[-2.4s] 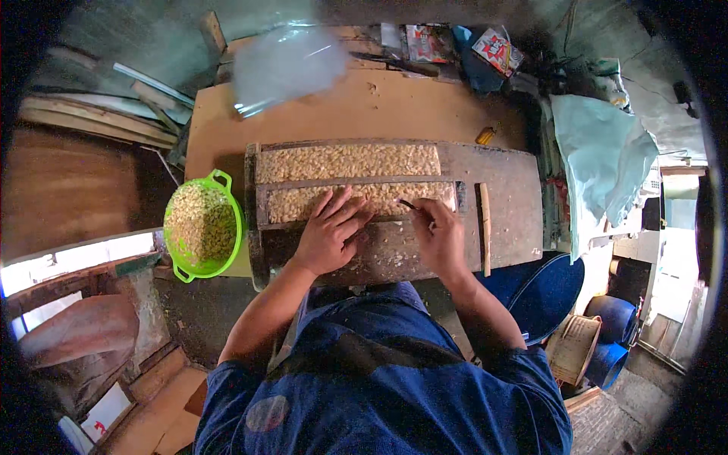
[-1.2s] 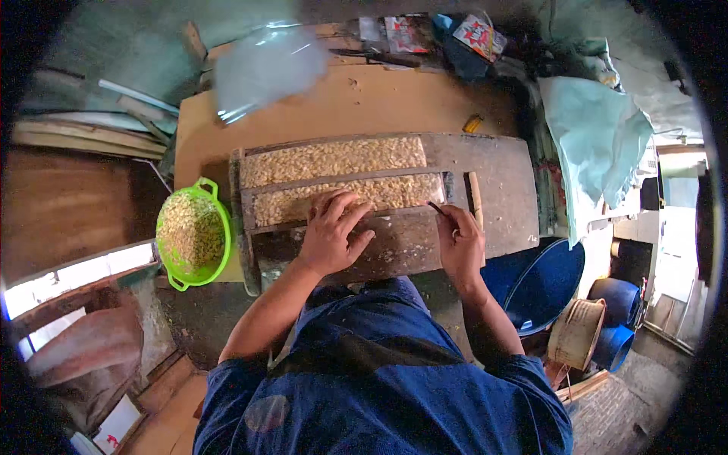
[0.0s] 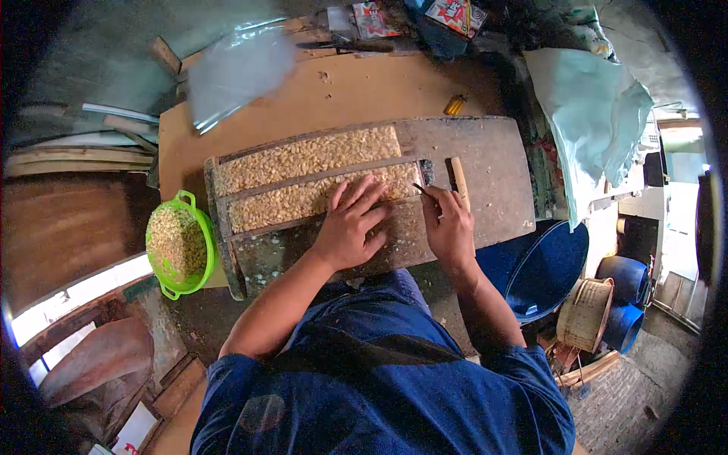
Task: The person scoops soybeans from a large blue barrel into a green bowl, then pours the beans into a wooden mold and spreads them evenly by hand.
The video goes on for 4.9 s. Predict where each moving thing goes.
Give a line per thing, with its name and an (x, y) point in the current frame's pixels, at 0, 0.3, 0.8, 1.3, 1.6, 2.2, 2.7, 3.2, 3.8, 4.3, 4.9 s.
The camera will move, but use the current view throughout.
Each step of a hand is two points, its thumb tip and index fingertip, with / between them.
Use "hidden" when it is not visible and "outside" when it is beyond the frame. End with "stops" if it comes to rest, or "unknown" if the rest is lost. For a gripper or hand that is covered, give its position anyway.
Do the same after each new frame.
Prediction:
small dark piercing tool: (420, 188) (403, 190) (397, 193) (374, 194) (374, 196) (315, 204) (296, 207) (280, 211) (275, 211) (257, 215) (253, 203)
left hand: (381, 234)/(385, 211) (374, 236)/(371, 217) (358, 237)/(356, 213) (346, 242)/(350, 217) (325, 239)/(320, 212) (305, 249)/(302, 220) (282, 251)/(274, 232) (281, 251)/(275, 230) (271, 255)/(264, 233) (271, 256)/(259, 227) (270, 253)/(259, 228)
right hand: (428, 199)/(429, 191) (412, 201)/(413, 190) (406, 203)/(407, 193) (383, 204)/(384, 195) (383, 205)/(385, 195) (326, 211)/(325, 203) (309, 213)/(308, 204) (290, 216)/(289, 207) (283, 215)/(283, 206) (267, 220)/(264, 213) (263, 207)/(261, 200)

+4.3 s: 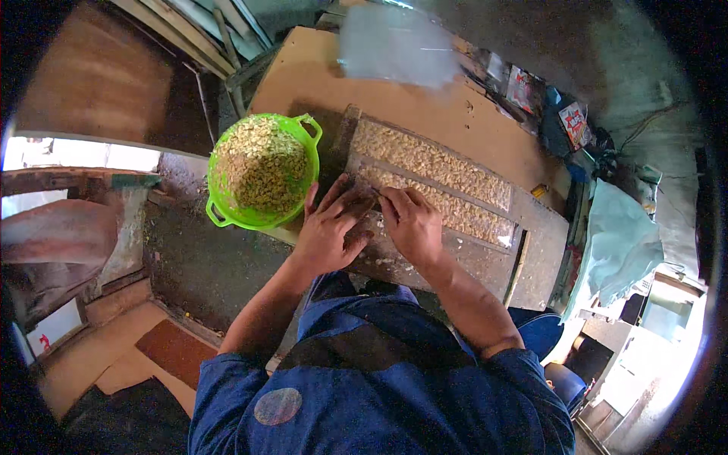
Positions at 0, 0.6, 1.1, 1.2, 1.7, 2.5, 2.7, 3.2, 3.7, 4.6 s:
small dark piercing tool: (378, 191) (381, 178) (389, 181) (384, 178) (405, 190) (515, 232) (518, 231) (542, 214) stops
right hand: (386, 201)/(387, 193) (390, 187)/(392, 180) (395, 190)/(398, 180) (390, 187)/(392, 179) (412, 199)/(414, 190) (506, 238)/(510, 233) (509, 239)/(512, 234) (537, 217)/(537, 217) (538, 214)/(538, 213) (510, 240)/(509, 232)

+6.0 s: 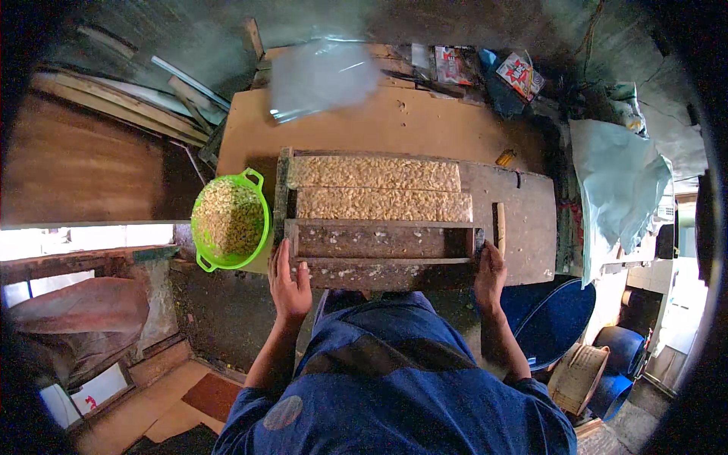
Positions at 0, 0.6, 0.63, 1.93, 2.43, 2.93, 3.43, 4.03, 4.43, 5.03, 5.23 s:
left hand: (303, 264)/(284, 240) (302, 230)/(287, 212) (301, 224)/(287, 209) (292, 207)/(286, 205) (293, 256)/(275, 235) (313, 269)/(292, 244) (315, 294)/(295, 276) (329, 309)/(312, 292) (356, 296)/(344, 276) (422, 303)/(423, 290) (386, 309)/(383, 305)
right hand: (484, 250)/(482, 244) (486, 250)/(482, 241) (486, 250)/(482, 240) (488, 249)/(487, 241) (485, 255)/(486, 246) (455, 252)/(455, 239) (388, 244)/(384, 235) (396, 246)/(397, 239) (450, 281)/(445, 282) (426, 299)/(417, 300) (427, 321)/(408, 314)

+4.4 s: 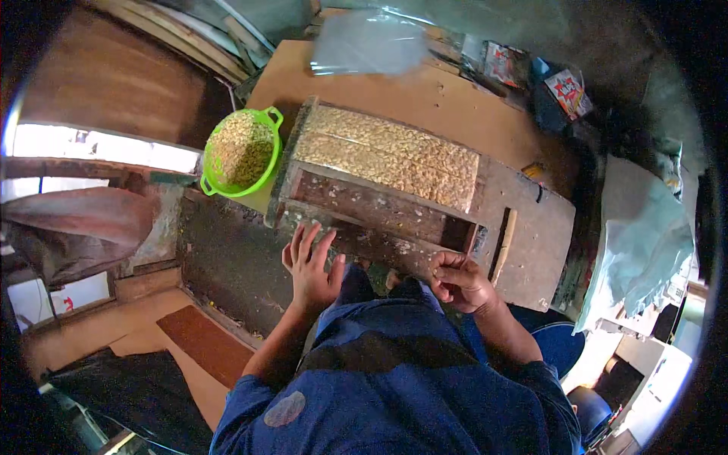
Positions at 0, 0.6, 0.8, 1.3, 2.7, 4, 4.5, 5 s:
clear plastic sheet: hidden hidden hidden hidden (342, 12) (446, 261) (450, 278) (433, 271)
left hand: (339, 257)/(332, 232) (400, 282)/(405, 269) (363, 278)/(362, 273) (265, 297)/(253, 282) (265, 282)/(263, 289) (378, 285)/(373, 231) (395, 289)/(397, 288) (414, 328)/(414, 257)
right hand: (435, 269)/(431, 269) (406, 280)/(397, 278) (400, 303)/(384, 290) (419, 296)/(408, 273) outside (470, 284)/(465, 288) (494, 278)/(485, 273) (458, 268)/(464, 260)

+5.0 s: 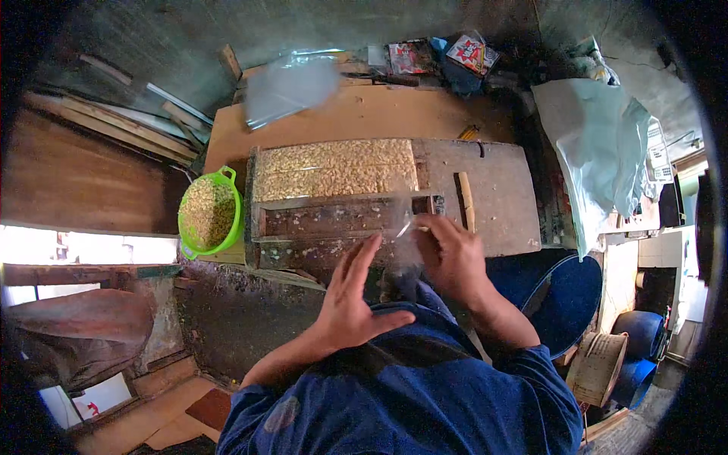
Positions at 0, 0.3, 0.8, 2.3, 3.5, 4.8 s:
clear plastic sheet: (400, 245) (390, 248) (373, 257) (343, 228) stops
left hand: (406, 304)/(376, 237) (368, 274)/(367, 254) (318, 275)/(318, 268) (296, 272)/(280, 239) (297, 264)/(280, 231) (287, 262)/(269, 230)
right hand: (422, 233)/(424, 223) (402, 268)/(413, 236) (432, 257)/(426, 243) (385, 261)/(397, 227) (389, 266)/(405, 231) (293, 259)/(302, 232)

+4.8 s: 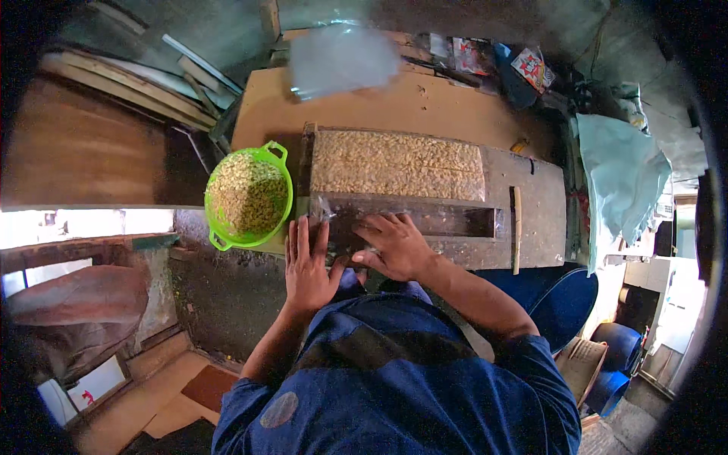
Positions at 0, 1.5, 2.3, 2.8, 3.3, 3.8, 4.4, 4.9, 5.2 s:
left hand: (343, 259)/(326, 222) (326, 253)/(313, 217) (323, 253)/(311, 220) (409, 248)/(411, 223) (441, 248)/(439, 228) (465, 247)/(465, 227) (435, 247)/(434, 228) (361, 233)/(360, 210) (348, 235)/(332, 196)
right hand: (358, 259)/(362, 228) (334, 255)/(338, 226) (385, 245)/(391, 228) (428, 261)/(434, 233) (482, 276)/(492, 253) (507, 275)/(506, 258) (492, 269)/(498, 248) (453, 236)/(455, 220) (456, 234)/(473, 207)

